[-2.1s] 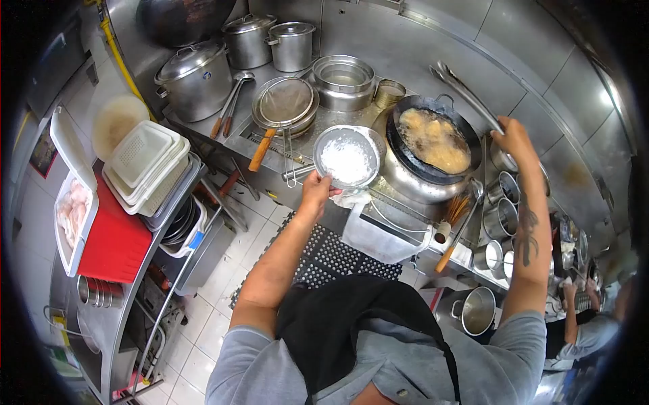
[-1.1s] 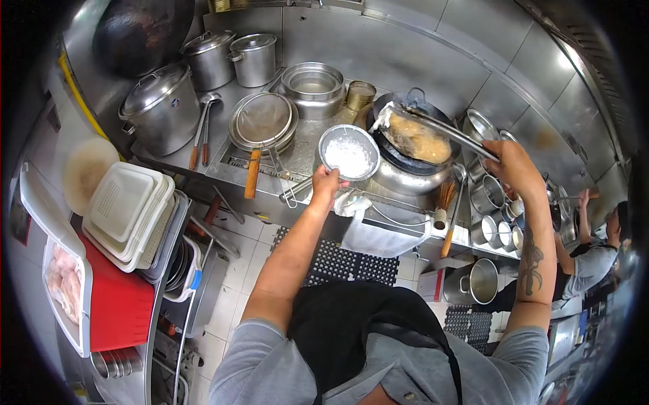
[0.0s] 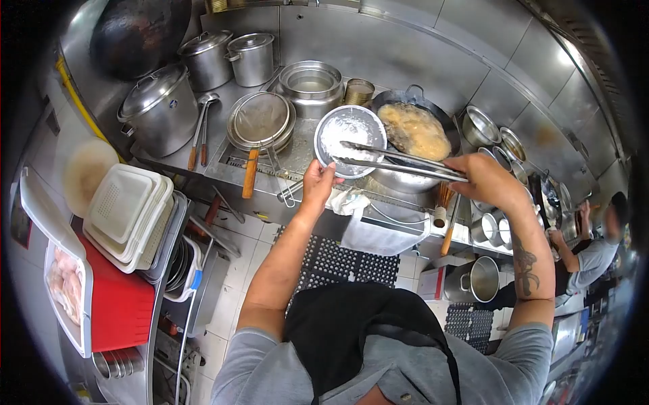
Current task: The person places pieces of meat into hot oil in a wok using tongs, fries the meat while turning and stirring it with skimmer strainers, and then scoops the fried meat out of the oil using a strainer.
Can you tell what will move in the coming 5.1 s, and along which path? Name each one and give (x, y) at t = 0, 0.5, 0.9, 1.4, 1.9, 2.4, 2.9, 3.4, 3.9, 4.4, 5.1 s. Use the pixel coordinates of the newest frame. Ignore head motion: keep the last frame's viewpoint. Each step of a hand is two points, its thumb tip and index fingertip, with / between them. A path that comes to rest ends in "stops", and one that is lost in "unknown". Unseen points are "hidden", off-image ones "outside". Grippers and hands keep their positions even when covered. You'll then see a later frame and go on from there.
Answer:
long metal tongs: (403, 161) (436, 133) (427, 136) (400, 158) (407, 155) (448, 99) (483, 205) (468, 215) hidden hidden hidden
small steel bowl with white flour: (350, 142) (337, 163) (334, 159) (335, 145) (337, 154) (335, 169) (354, 196) (401, 231) (444, 289) outside outside
left hand: (334, 164)/(335, 161) (324, 180)/(326, 176) (320, 179)/(322, 176) (321, 168)/(321, 164) (324, 171)/(324, 170) (321, 185)/(322, 184) (336, 215)/(336, 212) (385, 245)/(385, 244) (429, 284)/(428, 284) outside/(420, 404) outside
right hand: (460, 189)/(452, 171) (481, 165)/(478, 149) (450, 159)/(453, 150) (456, 181)/(448, 164) (463, 176)/(455, 165) (480, 127)/(479, 124) (486, 229)/(492, 228) (460, 238)/(465, 233) (427, 347)/(442, 349) outside outside

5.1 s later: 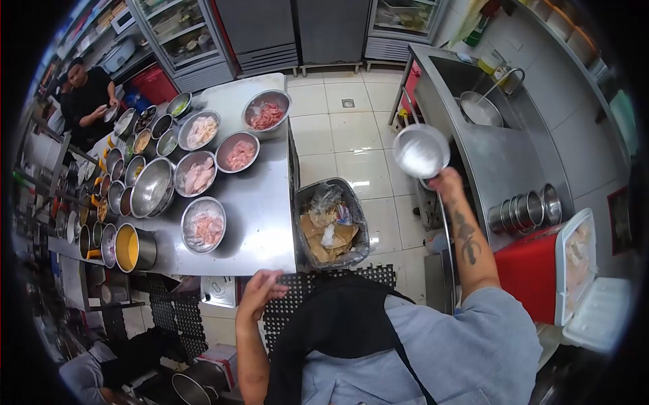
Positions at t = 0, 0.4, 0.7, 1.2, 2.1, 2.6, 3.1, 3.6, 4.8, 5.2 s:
left hand: (272, 278)/(277, 277) (246, 323)/(248, 322) (245, 374)/(251, 373) outside outside outside outside (456, 401)/(447, 403) (433, 394)/(427, 393) (446, 381)/(440, 381)
right hand: (439, 168)/(438, 170) (387, 169)/(389, 163) (262, 232)/(258, 223) (213, 325)/(209, 317) (200, 341)/(189, 337) outside outside outside outside outside

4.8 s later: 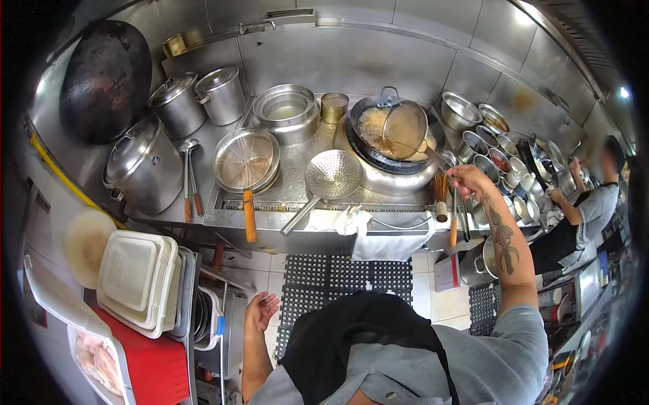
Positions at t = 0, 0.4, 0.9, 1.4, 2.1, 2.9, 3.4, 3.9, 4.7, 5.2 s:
fine mesh skimmer with metal handle: (405, 130) (391, 123) (444, 113) (411, 138) (421, 115) (400, 133) (407, 121) (434, 112) (425, 130) (424, 122)
left hand: (261, 295)/(267, 294) (244, 307)/(251, 305) (240, 316)/(246, 314) (237, 311)/(243, 309) (249, 318)/(252, 317) (247, 341)/(249, 340) (251, 339)/(254, 338) (254, 334)/(257, 332) (263, 330)/(264, 329) (264, 330)/(265, 328)
right hand: (455, 171)/(451, 175) (425, 158)/(423, 160) (457, 153)/(455, 156) (423, 156)/(424, 157) (441, 161)/(435, 161) (413, 156)/(413, 156) (431, 164)/(429, 166) (447, 162)/(444, 164) (449, 173)/(447, 173) (450, 170)/(447, 170)

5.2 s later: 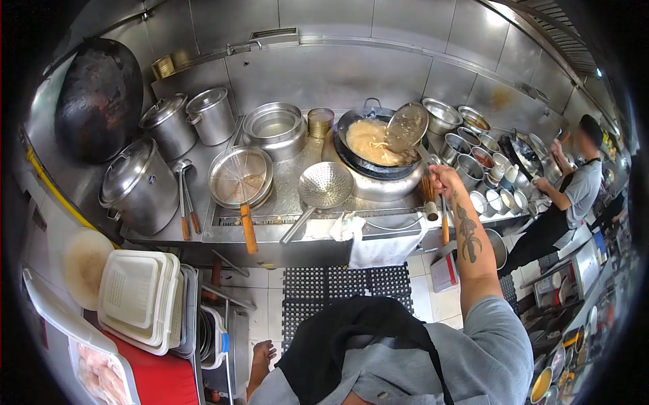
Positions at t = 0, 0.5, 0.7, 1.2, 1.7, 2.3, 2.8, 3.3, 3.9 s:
fine mesh skimmer with metal handle: (407, 128) (411, 143) (407, 137) (419, 129) (418, 137) (406, 130) (428, 128) (384, 134) (396, 131)
left hand: (270, 342)/(271, 340) (272, 346)/(271, 344) (273, 348)/(271, 345) (274, 346)/(271, 342) (273, 352)/(268, 349) (275, 351)/(268, 348) (281, 353)/(272, 350) (288, 360)/(279, 359) (280, 358)/(269, 354)
right hand: (435, 169)/(432, 169) (432, 170)/(429, 171) (430, 170)/(427, 170) (440, 162)/(438, 164) (431, 166)/(428, 166) (433, 165)/(428, 165) (439, 165)/(437, 165) (404, 161)/(404, 161) (418, 164)/(414, 164)

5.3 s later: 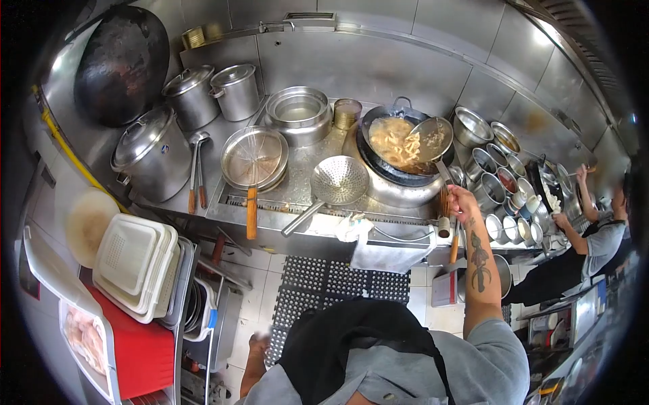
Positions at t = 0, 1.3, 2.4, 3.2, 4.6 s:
fine mesh skimmer with metal handle: (430, 140) (373, 79) (448, 146) (410, 123) (433, 141)
wire spider strainer with wooden handle: (253, 157) (253, 157) (255, 155) (314, 130) (402, 126)
left hand: (269, 337)/(260, 333) (238, 297)/(232, 292) (256, 208)/(257, 208) (307, 230)/(304, 227) (366, 144)/(362, 148)
right hand: (455, 187)/(451, 188) (368, 142)/(365, 142) (450, 177)/(448, 178) (444, 164)/(442, 168) (452, 202)/(446, 202)

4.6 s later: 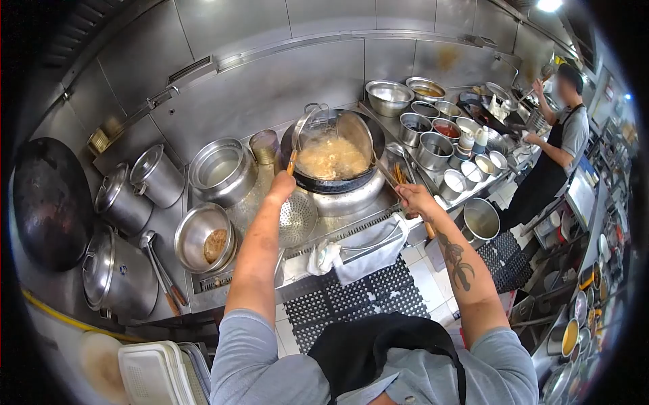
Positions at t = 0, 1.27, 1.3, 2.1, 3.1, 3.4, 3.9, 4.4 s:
long metal tongs: (418, 197) (418, 197) (418, 197) (418, 197) (418, 197) (418, 197) (430, 189) (445, 189)
fine mesh skimmer with metal handle: (356, 137) (364, 121) (362, 119) (299, 129) (198, 236) stops
wire spider strainer with wooden handle: (319, 137) (328, 158) stops
left hand: (292, 177)/(290, 182) (314, 350)/(298, 343) (314, 360)/(298, 353) (306, 401)/outside (270, 387)/(264, 389) (285, 386)/(281, 387) (323, 368)/(310, 368) (372, 313)/(371, 315)
right hand: (402, 191)/(396, 193) (388, 151)/(385, 150) (387, 150)/(383, 149) (327, 153)/(325, 155) (233, 289)/(231, 291) (271, 288)/(266, 273) (434, 215)/(438, 212) (453, 215)/(452, 219)

